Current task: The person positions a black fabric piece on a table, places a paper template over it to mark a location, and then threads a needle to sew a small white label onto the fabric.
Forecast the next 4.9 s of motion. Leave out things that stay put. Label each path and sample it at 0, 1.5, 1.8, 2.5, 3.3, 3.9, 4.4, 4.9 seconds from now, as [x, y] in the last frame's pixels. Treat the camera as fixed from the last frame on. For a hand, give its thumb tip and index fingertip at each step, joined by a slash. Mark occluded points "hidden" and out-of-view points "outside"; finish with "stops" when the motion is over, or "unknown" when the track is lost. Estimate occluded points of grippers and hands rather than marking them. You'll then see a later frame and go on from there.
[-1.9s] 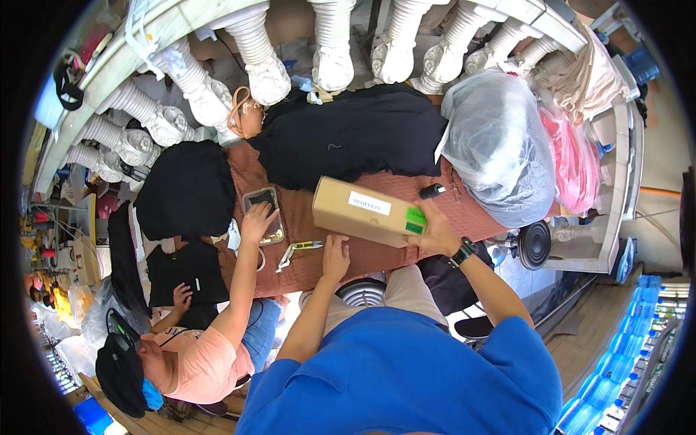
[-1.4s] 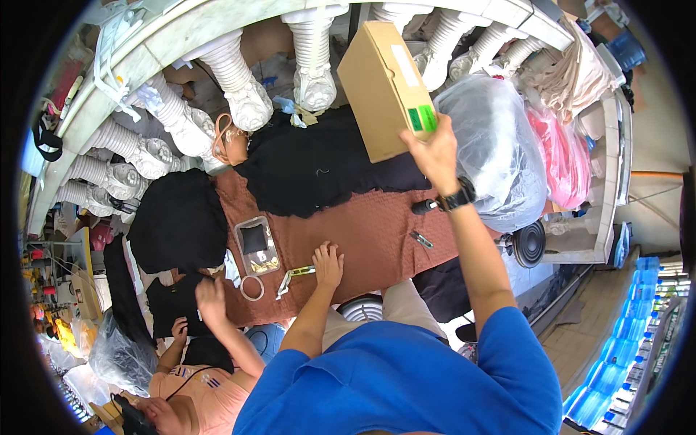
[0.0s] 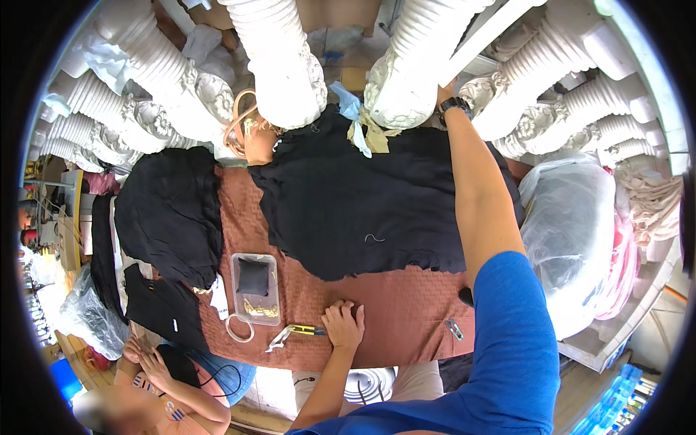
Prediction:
cardboard box with green tape: hidden hidden [416, 98] hidden hidden [441, 142] stops
black thread spool: [467, 296] [467, 296] [467, 296] [467, 296] [467, 296] [493, 286] [489, 310] [489, 310]
black fabric piece with neckline: [370, 207] [370, 207] [370, 207] [370, 207] [370, 207] [370, 207] [370, 207] [386, 216]
left hand: [362, 307]/[350, 303] [358, 303]/[346, 300] [359, 301]/[345, 297] [357, 344]/[356, 338] [342, 353]/[339, 348] [356, 344]/[351, 338] [356, 296]/[353, 293] [337, 232]/[330, 231]
right hand: [420, 81]/[429, 65] [411, 104]/[418, 89] [428, 119]/[428, 114] [409, 361]/[410, 359] [475, 316]/[488, 311] [476, 274]/[491, 274] [421, 288]/[433, 284] [410, 239]/[420, 229]

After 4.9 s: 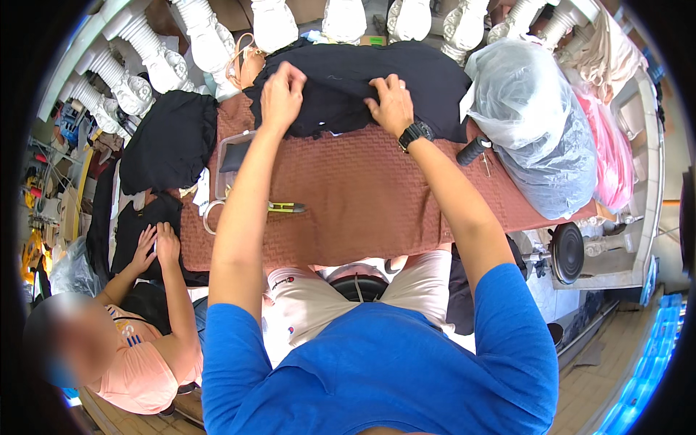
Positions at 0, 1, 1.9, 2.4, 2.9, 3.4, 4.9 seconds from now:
black fabric piece with neckline: [346, 92] [315, 142] [371, 187] [343, 162] [386, 224] [366, 234] [364, 219]
left hand: [302, 76]/[298, 79] outside unknown
right hand: [369, 101]/[372, 84] [398, 44]/[369, 40] [428, 46]/[441, 44] [555, 16]/[557, 11] [478, 13]/outside [415, 145]/[417, 136] [494, 156]/[494, 162]

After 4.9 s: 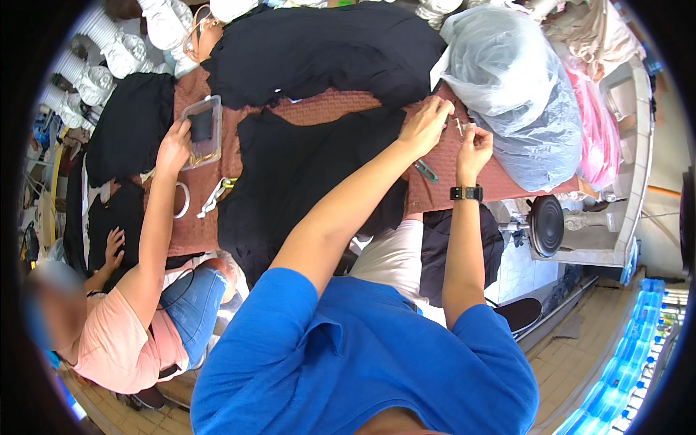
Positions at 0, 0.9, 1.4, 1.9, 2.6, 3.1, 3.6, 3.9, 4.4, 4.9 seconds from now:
black thread spool: [444, 111] [182, 180] [179, 176] [82, 232] stops
black fabric piece with neckline: [304, 179] [304, 179] [304, 179] [304, 179] [304, 179] [322, 194] [315, 192] [314, 193] [337, 224] [328, 225]
small white label: [459, 126] [426, 135] [365, 126] [221, 134] stops
left hand: [441, 125]/[450, 110] [181, 176]/[166, 166] [176, 179]/[161, 170] [272, 242]/[266, 239] [247, 153]/[246, 141] [262, 115]/[257, 107] [227, 254]/[215, 256] [242, 246]/[232, 237] [243, 289]/[240, 291] [256, 154]/[258, 142]
right hand: [470, 124]/[470, 130] [428, 132]/[431, 129] [370, 127]/[374, 122] [222, 133]/[227, 131] [325, 128]/[344, 108] [424, 162]/[429, 162] [397, 230]/[408, 233] [397, 225]/[398, 224] [442, 234]/[446, 237] [378, 148]/[368, 137]

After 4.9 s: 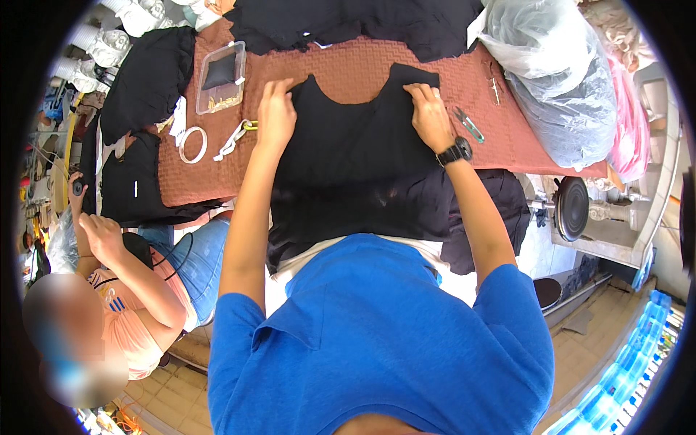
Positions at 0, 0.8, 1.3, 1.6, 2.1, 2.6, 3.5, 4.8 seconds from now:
black fabric piece with neckline: [357, 174] [364, 163] [362, 156] [368, 158] [365, 158] [366, 154] [394, 141] [394, 141]
white notched paper template: [475, 28] [475, 28] [475, 28] [475, 28] [475, 28] [475, 28] [475, 28] [490, 38]
left hand: [287, 93]/[289, 81] [291, 73]/[288, 58] [284, 66]/[282, 56] [313, 75]/[292, 61] [309, 69]/[290, 55] [283, 64]/[280, 57] [400, 97]/[402, 78] [356, 58]/[358, 44]
right hand: [417, 100]/[407, 88] [416, 66]/[411, 57] [411, 58]/[413, 54] [397, 91]/[406, 71] [391, 88]/[400, 65] [388, 92]/[396, 67] [422, 88]/[429, 67] [489, 39]/[494, 45]

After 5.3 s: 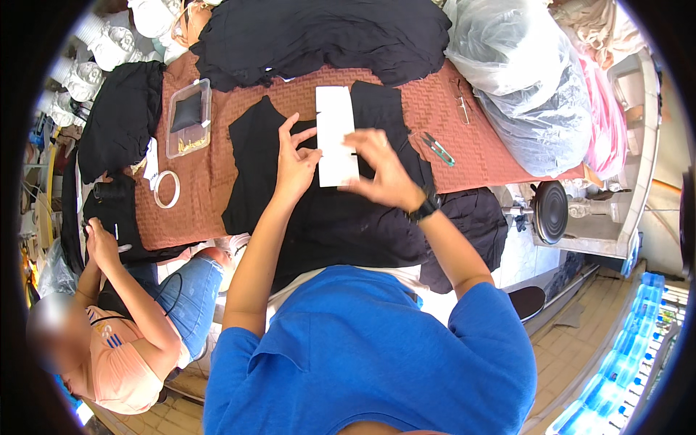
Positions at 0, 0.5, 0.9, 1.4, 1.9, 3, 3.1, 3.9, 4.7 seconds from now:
white notched paper template: [337, 136] [335, 143] [333, 143] [349, 135] stops
left hand: [318, 150]/[299, 117] [319, 158]/[318, 135] [315, 159]/[320, 137] [332, 149]/[333, 127] [333, 146]/[331, 125] [331, 160]/[324, 131] [331, 161]/[324, 132] unknown
right hand: [349, 165]/[351, 148] [361, 78]/[361, 75] [359, 81]/[357, 72] [368, 74]/[372, 66] [357, 104]/[359, 91] stops

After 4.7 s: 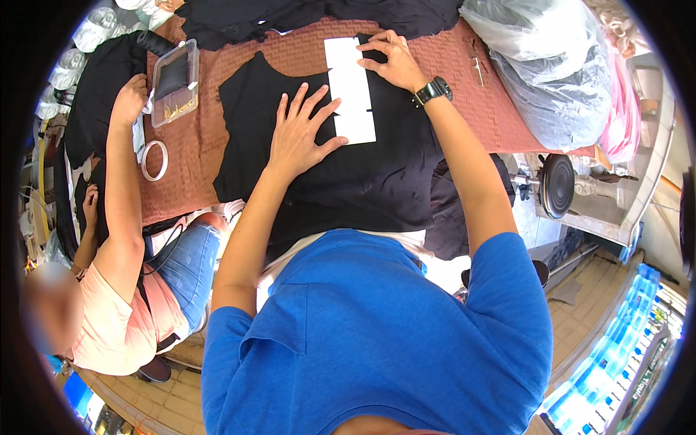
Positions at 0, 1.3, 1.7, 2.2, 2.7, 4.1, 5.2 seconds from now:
left hand: [345, 140]/[339, 100] [344, 139]/[339, 100] [345, 139]/[334, 96] [241, 79]/[235, 67] [236, 70]/[233, 60] unknown

